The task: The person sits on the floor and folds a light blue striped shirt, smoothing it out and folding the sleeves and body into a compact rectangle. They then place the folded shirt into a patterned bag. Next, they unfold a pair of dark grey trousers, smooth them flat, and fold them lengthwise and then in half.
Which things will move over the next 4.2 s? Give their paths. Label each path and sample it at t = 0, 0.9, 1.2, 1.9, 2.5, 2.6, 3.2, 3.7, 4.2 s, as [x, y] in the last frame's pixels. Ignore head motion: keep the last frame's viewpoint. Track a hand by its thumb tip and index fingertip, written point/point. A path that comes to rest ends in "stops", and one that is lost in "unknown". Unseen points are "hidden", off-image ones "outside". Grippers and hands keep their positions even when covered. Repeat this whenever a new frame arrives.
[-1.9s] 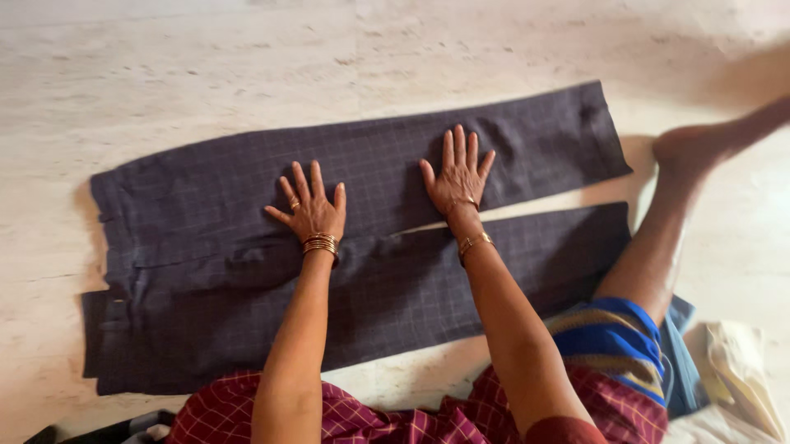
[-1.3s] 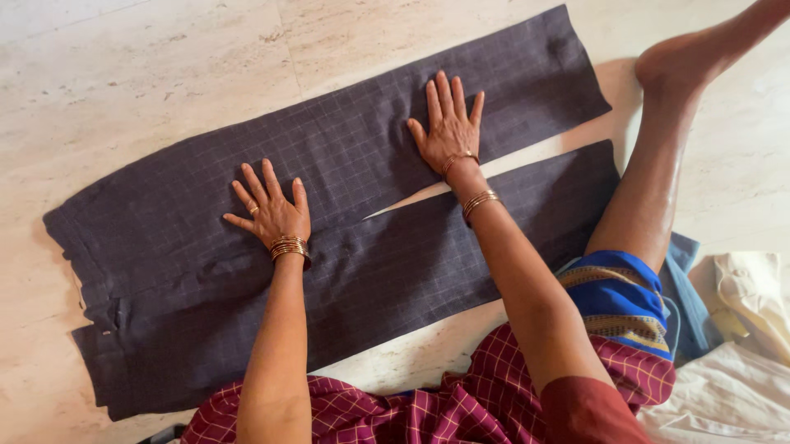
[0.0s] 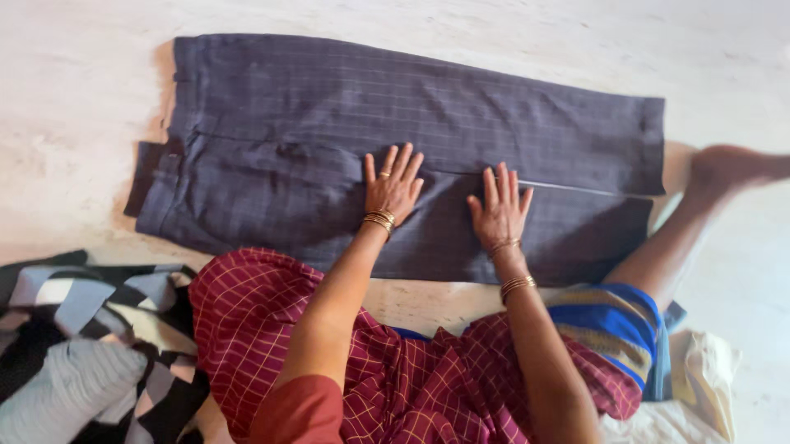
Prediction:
dark grey checked trousers: [395, 158] [395, 158] [395, 158] [395, 158] [395, 158] [393, 149] [384, 107] [396, 118] [398, 166]
left hand: [422, 180]/[420, 153] [229, 182]/[210, 155] unknown
right hand: [482, 194]/[501, 166] [369, 221]/[379, 187] [431, 202]/[457, 172] [621, 190]/[661, 181] [602, 254]/[617, 272] [609, 251]/[609, 259] [729, 85]/[747, 79] [542, 159]/[548, 151] [605, 203]/[608, 200]

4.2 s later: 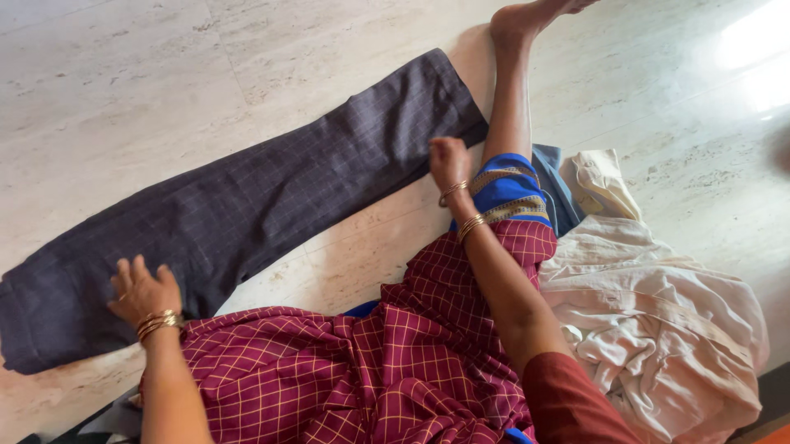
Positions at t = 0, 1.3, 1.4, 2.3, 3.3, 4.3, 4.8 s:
dark grey checked trousers: [253, 203] [204, 233] stops
left hand: [163, 267]/[138, 255] [70, 246]/[65, 237] [69, 242]/[63, 227] [73, 223]/[36, 216] [187, 197]/[155, 185] [35, 260]/outside [14, 254]/outside
right hand: [432, 142]/[432, 139] [426, 136]/[429, 119] [374, 152]/[372, 136] [349, 163]/[347, 141] [225, 199]/[225, 167] [252, 188]/[258, 156] [258, 181]/[259, 148]

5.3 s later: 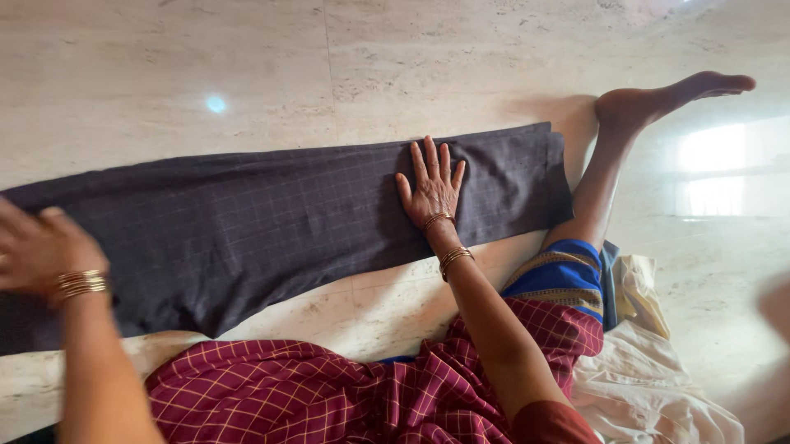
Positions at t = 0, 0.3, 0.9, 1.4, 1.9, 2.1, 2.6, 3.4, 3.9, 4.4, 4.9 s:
dark grey checked trousers: [272, 228] [272, 228] [272, 228] [285, 205] [269, 135] [265, 145] [281, 213] [281, 213] [281, 213] [286, 204] [296, 212]
left hand: [59, 216]/outside [355, 194]/[322, 162] [372, 195]/[339, 163] [53, 200]/[50, 136] outside outside [218, 215]/[181, 190] [290, 212]/[254, 183] [140, 230]/[92, 204] [29, 293]/outside [18, 277]/[16, 294]
right hand: [397, 176]/[415, 142] [400, 175]/[417, 141] [483, 158]/[502, 130] [538, 135]/[540, 117] [627, 83]/[629, 80] [609, 136]/[614, 129] [292, 217]/[298, 183] [313, 191]/[327, 151] [291, 212]/[291, 175] [304, 209]/[306, 175] [312, 214]/[314, 180]

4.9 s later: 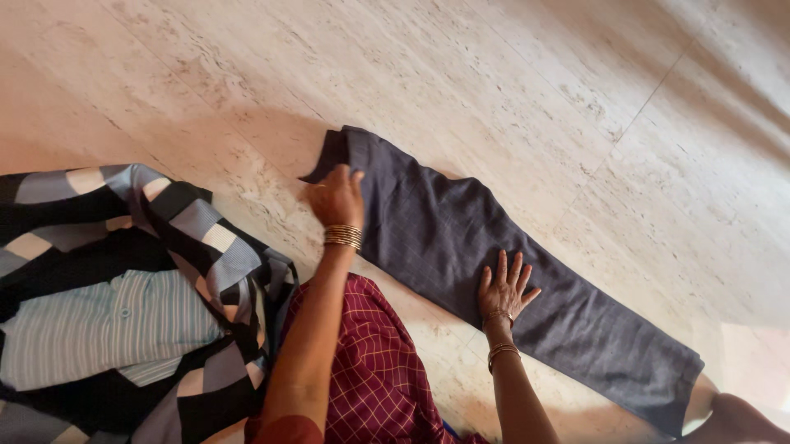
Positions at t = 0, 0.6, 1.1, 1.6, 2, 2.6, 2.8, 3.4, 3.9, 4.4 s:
left hand: [359, 170]/[347, 176] [384, 178]/[372, 177] [367, 176]/[340, 160] [402, 170]/[384, 148] [445, 203]/[439, 171] [503, 268]/[500, 234] [509, 275]/[502, 240] [501, 266]/[496, 239] [515, 269]/[513, 243] [563, 303]/[564, 277]
right hand: [487, 268]/[504, 251] [490, 266]/[506, 250] [491, 266]/[509, 251] [497, 268]/[514, 252] [499, 264]/[518, 246] [534, 284]/[556, 269] [572, 310]/[594, 297] [626, 348]/[646, 340] [611, 340]/[631, 333] [606, 320]/[624, 307]

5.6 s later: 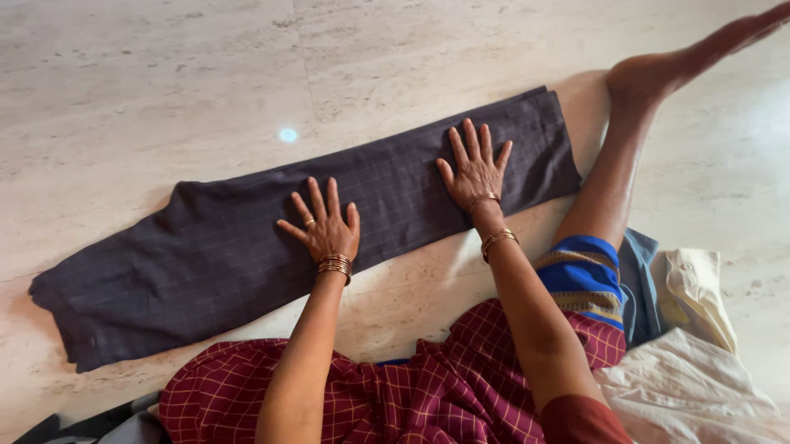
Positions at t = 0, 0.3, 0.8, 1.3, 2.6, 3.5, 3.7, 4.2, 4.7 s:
dark grey checked trousers: [315, 224] [315, 224] [315, 224] [315, 224] [303, 217] [297, 231] stops
left hand: [353, 205]/[333, 179] [343, 185]/[329, 155] [338, 186]/[323, 157] [346, 185]/[328, 159] [74, 310]/[60, 321] [154, 251]/[120, 240] [158, 256]/[131, 242] [164, 245]/[129, 233] [172, 246]/[132, 235]
right hand: [439, 161]/[454, 129] [427, 165]/[443, 131] [485, 140]/[506, 112] [409, 170]/[423, 138] [363, 195]/[372, 164] [211, 265]/[204, 233] [174, 280]/[161, 254] [170, 272]/[162, 243] [177, 272]/[168, 241]

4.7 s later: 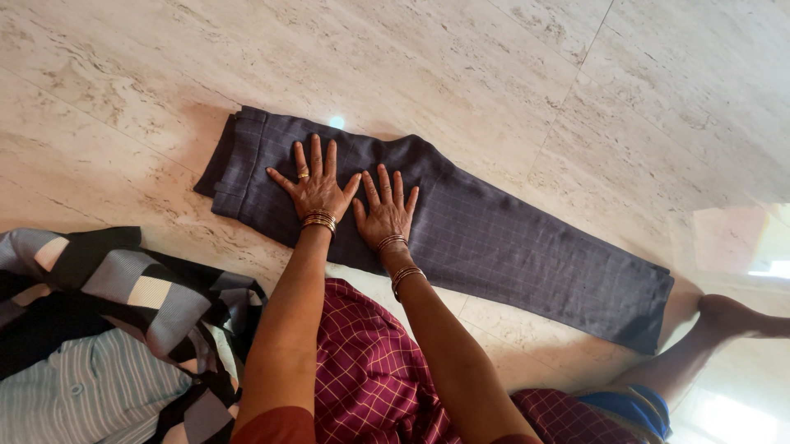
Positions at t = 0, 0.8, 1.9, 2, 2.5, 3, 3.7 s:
left hand: [359, 176]/[330, 142] [380, 179]/[369, 153] [407, 196]/[396, 167] [406, 196]/[396, 166] [394, 209]/[389, 182] [462, 256]/[459, 230] [493, 255]/[490, 229]
right hand: [355, 201]/[365, 172] [371, 208]/[384, 177] [439, 219]/[454, 193] [449, 222]/[465, 198] [484, 256]/[500, 233] [484, 269]/[497, 247] [508, 266]/[525, 246]

